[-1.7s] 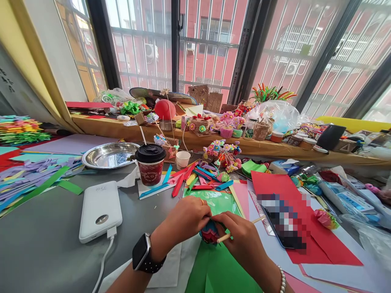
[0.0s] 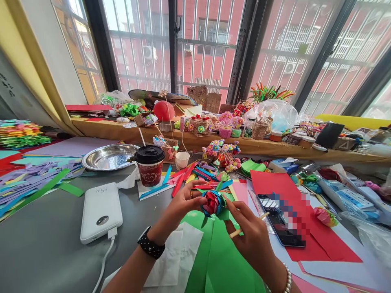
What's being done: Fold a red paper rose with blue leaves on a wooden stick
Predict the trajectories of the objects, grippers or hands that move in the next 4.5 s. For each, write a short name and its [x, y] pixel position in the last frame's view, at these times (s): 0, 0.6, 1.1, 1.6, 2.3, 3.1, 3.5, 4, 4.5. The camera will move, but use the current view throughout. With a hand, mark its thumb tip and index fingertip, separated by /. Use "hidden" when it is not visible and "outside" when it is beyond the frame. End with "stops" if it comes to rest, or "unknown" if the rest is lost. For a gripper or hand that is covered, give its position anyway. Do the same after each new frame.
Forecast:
red paper rose with blue leaves: [212, 203] [212, 211] [218, 205] [219, 204] [217, 202] [219, 204] [218, 205] [217, 210] [218, 210]
thin wooden stick: [250, 225] [249, 225] [251, 223] [248, 226] [274, 225] [272, 225] [267, 221] [265, 224] [274, 237]
left hand: [208, 198]/[207, 183] [208, 198]/[208, 185] [206, 200]/[215, 185] [223, 223]/[211, 176] [220, 211]/[214, 194] [220, 216]/[216, 198] [216, 215]/[217, 202] [217, 214]/[219, 217] [219, 216]/[225, 220]
right hand: [230, 219]/[222, 198] [223, 223]/[223, 213] [223, 219]/[229, 214] [224, 221]/[228, 218] [229, 215]/[226, 211] [229, 216]/[225, 218] [226, 213]/[222, 217] [222, 215]/[219, 217] [222, 215]/[222, 219]

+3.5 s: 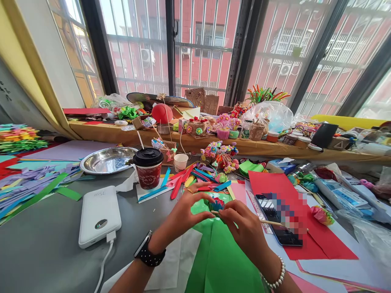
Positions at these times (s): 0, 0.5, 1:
thin wooden stick: [264, 221] [263, 224] [272, 236]
left hand: [215, 216]/[215, 203] [215, 215]/[218, 218] [217, 218]/[223, 221]

